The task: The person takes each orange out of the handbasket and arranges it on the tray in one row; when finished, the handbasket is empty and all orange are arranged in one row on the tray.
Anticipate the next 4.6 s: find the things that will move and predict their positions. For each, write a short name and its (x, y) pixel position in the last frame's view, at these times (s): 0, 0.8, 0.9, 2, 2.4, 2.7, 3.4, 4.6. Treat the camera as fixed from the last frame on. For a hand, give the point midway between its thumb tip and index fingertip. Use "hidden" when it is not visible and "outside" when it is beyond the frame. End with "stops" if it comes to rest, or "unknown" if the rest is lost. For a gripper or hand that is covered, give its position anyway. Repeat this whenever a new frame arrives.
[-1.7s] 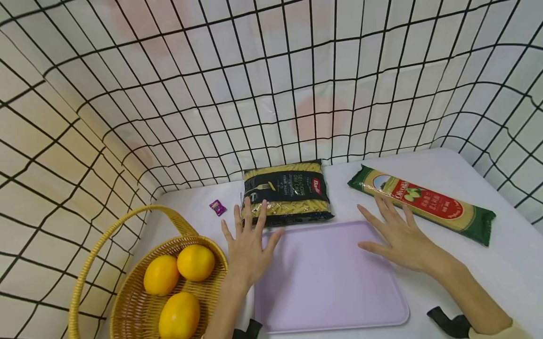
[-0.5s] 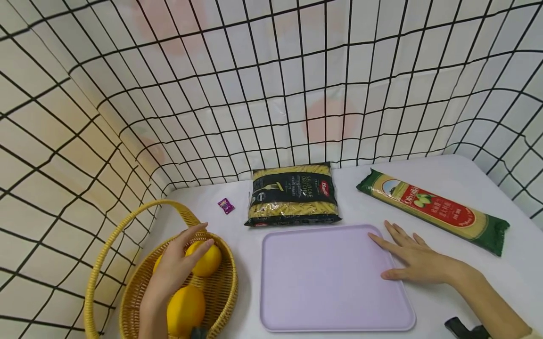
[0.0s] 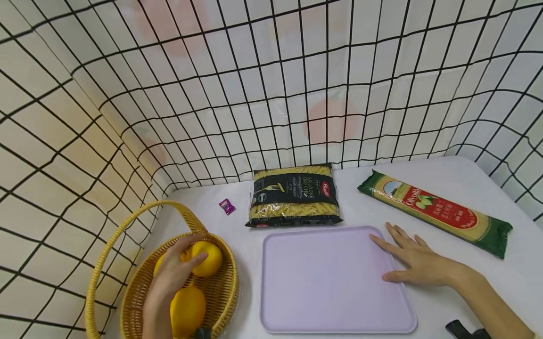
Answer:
round orange: (204, 258) (210, 265) (211, 266) (214, 268) (213, 268) (213, 267) (213, 267) (266, 239)
left hand: (211, 244) (219, 258) (221, 260) (228, 263) (226, 265) (229, 264) (228, 264) (278, 238)

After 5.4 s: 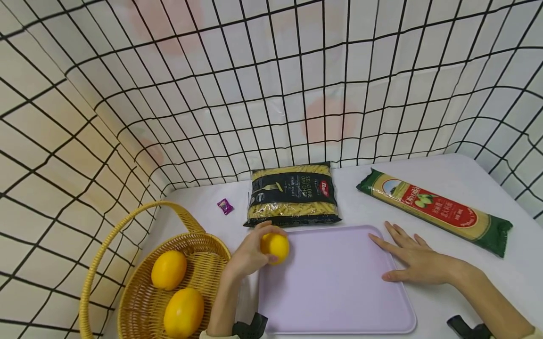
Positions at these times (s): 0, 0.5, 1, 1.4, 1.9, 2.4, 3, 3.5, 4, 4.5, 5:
oval orange: (169, 270) (169, 270) (169, 270) (169, 270) (169, 270) (169, 270) (169, 270) (169, 270) (171, 269) (185, 268) (195, 268)
left hand: (285, 249) (283, 242) (281, 240) (281, 238) (280, 237) (267, 231) (212, 231) (186, 237) (185, 250) (192, 255) (202, 257)

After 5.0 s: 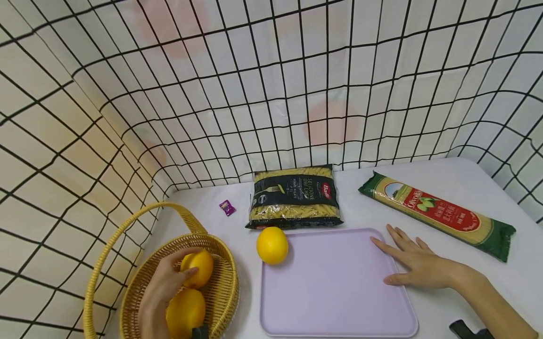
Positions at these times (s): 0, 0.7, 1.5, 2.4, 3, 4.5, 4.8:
oval orange: (197, 268) (203, 269) (205, 271) (208, 257) (249, 244) (309, 249) (308, 247)
left hand: (204, 257) (214, 261) (217, 263) (218, 249) (258, 237) (322, 245) (320, 241)

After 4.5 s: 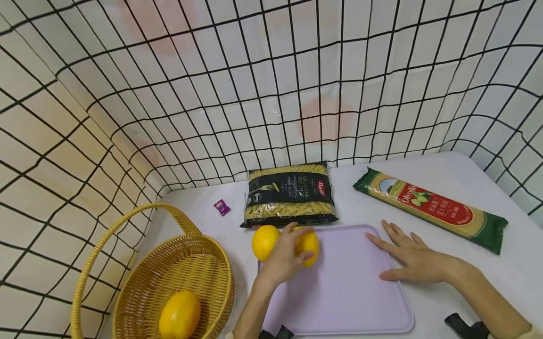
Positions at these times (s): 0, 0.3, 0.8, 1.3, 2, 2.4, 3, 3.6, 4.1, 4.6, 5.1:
large oval orange: (180, 315) (180, 315) (180, 315) (180, 315) (180, 315) (180, 315) (180, 315) (180, 315) (181, 315) (188, 303) (190, 301)
left hand: (317, 242) (315, 239) (314, 236) (314, 236) (310, 238) (300, 240) (249, 242) (202, 273) (200, 287) (205, 279) (207, 286)

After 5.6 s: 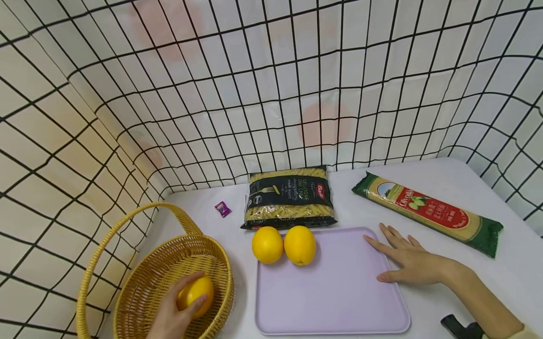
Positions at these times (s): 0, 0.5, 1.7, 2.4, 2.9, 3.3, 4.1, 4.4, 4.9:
large oval orange: (195, 296) (197, 295) (230, 241) (317, 235) (341, 242) (340, 242) (337, 239) stops
left hand: (211, 283) (211, 280) (242, 231) (331, 226) (354, 233) (352, 235) (346, 231) stops

